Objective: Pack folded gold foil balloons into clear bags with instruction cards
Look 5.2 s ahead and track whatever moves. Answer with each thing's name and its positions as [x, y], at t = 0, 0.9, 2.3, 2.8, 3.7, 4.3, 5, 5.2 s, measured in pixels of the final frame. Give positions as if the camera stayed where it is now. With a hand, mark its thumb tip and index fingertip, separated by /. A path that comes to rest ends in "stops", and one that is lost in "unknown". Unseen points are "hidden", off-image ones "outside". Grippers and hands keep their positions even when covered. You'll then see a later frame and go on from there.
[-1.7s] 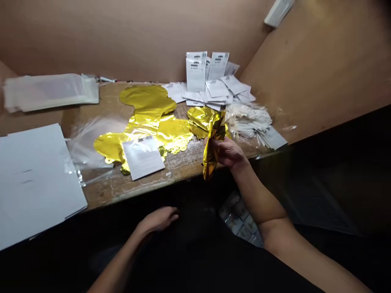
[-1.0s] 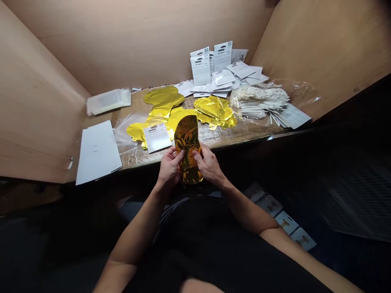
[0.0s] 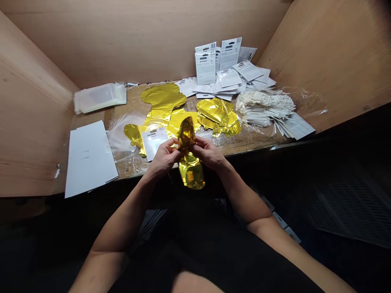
gold foil balloon: [189, 155] [180, 157] [170, 150] [177, 155] [160, 137] hidden hidden hidden
clear bag with instruction card: [155, 142] [155, 142] [160, 142] [159, 153] [150, 128] [172, 140] [170, 120] [175, 139]
left hand: [190, 150]/[185, 147] [183, 150]/[177, 144] [157, 148]/[151, 148] [140, 141]/[160, 136] [117, 115]/[146, 109] [169, 140]/[177, 139] [175, 137]/[173, 135] [172, 146]/[164, 134]
right hand: [189, 147]/[184, 144] [181, 153]/[179, 152] [172, 147]/[176, 148] [175, 153]/[178, 155] [162, 150]/[151, 144] [181, 152]/[178, 153] [191, 155]/[188, 150] [192, 159]/[189, 156]

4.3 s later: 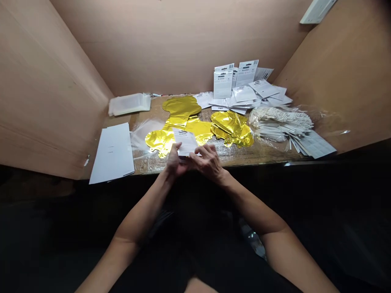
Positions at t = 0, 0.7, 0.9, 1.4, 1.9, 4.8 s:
clear bag with instruction card: [186, 142] [186, 125] [188, 143] [194, 146] [194, 147] [266, 71]
gold foil balloon: [177, 129] [177, 129] [177, 129] [177, 129] [177, 129] [175, 115]
left hand: [184, 142]/[191, 143] [189, 141]/[187, 139] [185, 149]/[179, 138] [198, 164]/[199, 153] unknown
right hand: [192, 156]/[190, 156] [202, 159]/[199, 155] [202, 163]/[200, 161] [196, 172]/[194, 165] [199, 169]/[195, 166] [181, 95]/[190, 102]

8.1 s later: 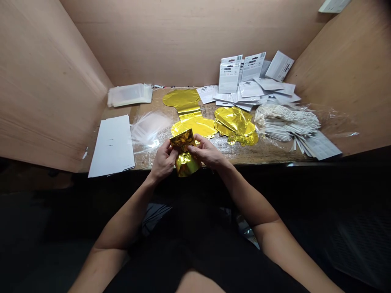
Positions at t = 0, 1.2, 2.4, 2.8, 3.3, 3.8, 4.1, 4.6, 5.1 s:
gold foil balloon: [185, 152] [187, 164] [184, 157] [168, 156] [190, 169] hidden hidden hidden hidden
white instruction card: [112, 145] [112, 145] [106, 143] [146, 131] [173, 150] [199, 174] [195, 180] [195, 192] [193, 198]
left hand: [182, 148]/[182, 144] [183, 158]/[181, 165] [100, 151]/[92, 149] [151, 145]/[150, 140] [165, 142]/[177, 150] [199, 160]/[192, 163] [198, 164]/[190, 163] [195, 169]/[185, 179] [194, 176]/[185, 185]
right hand: [186, 150]/[186, 144] [187, 161]/[197, 162] [185, 155]/[185, 155] [165, 153]/[171, 156] [186, 153]/[188, 158] [193, 160]/[192, 164] [195, 160]/[197, 170] [196, 182]/[196, 185] [197, 189]/[200, 192]

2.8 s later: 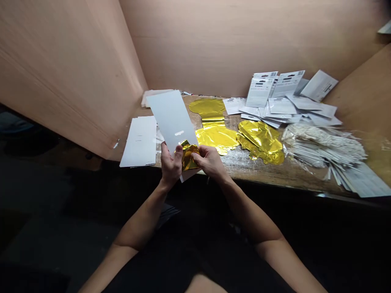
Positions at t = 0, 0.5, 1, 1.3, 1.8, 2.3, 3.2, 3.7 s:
gold foil balloon: [190, 157] [210, 173] hidden hidden hidden hidden hidden hidden
white instruction card: [176, 130] [201, 151] [225, 178] [219, 182] [215, 190] [210, 197] [241, 159] [238, 155]
left hand: [178, 144]/[176, 139] [189, 143]/[198, 152] [220, 167]/[211, 168] [218, 171]/[209, 168] [214, 175]/[202, 182] [211, 181]/[200, 188] [222, 156]/[215, 152] [217, 155]/[215, 151]
right hand: [188, 153]/[192, 158] [210, 158]/[208, 162] [215, 165]/[211, 169] [216, 166]/[214, 176] [213, 188]/[212, 191] [212, 195]/[214, 199] [230, 159]/[227, 160] [314, 130]/[309, 131]

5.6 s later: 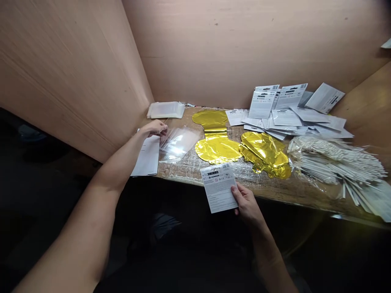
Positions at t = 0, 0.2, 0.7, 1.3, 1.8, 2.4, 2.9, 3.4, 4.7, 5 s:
white instruction card: [219, 188] [206, 190] [206, 181] [208, 189] [207, 189] [208, 199] [207, 196] [208, 202] [216, 182] [217, 175]
clear plastic bag: hidden [175, 116] [198, 165] [202, 172] [204, 171] [203, 176] [205, 175] [208, 179] [216, 178] [216, 174]
right hand: [229, 186]/[224, 191] [216, 181]/[209, 185] [217, 176]/[216, 186] [219, 186]/[214, 188] [218, 189]/[213, 190] [217, 188]/[214, 175] [217, 188]/[217, 177] [218, 186]/[215, 180] [228, 192]/[224, 195] [218, 198]/[218, 206]

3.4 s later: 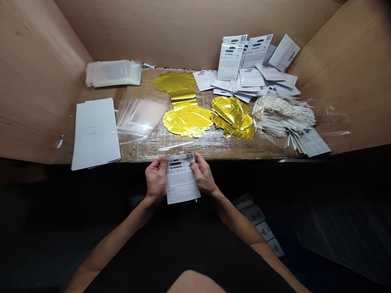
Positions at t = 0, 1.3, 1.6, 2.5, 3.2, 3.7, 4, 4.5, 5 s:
white instruction card: [181, 178] [187, 157] [186, 150] [168, 147] [188, 153] [185, 145] [184, 132] [184, 131] [182, 144]
clear plastic bag: [178, 156] [186, 154] [186, 149] [168, 147] [188, 153] [185, 145] [185, 135] [184, 131] [182, 144]
left hand: [168, 157]/[169, 158] [181, 173]/[185, 164] [182, 161]/[184, 160] [153, 151]/[178, 133] [187, 164]/[191, 150] [191, 162]/[193, 149] [187, 146]/[189, 144] [182, 147]/[189, 143] [180, 161]/[181, 160]
right hand: [189, 161]/[186, 155] [199, 165]/[197, 168] [191, 173]/[192, 179] [182, 162]/[188, 171] [187, 165]/[186, 168] [190, 163]/[188, 169] [190, 160]/[186, 162] [186, 155]/[182, 156] [206, 178]/[210, 177]

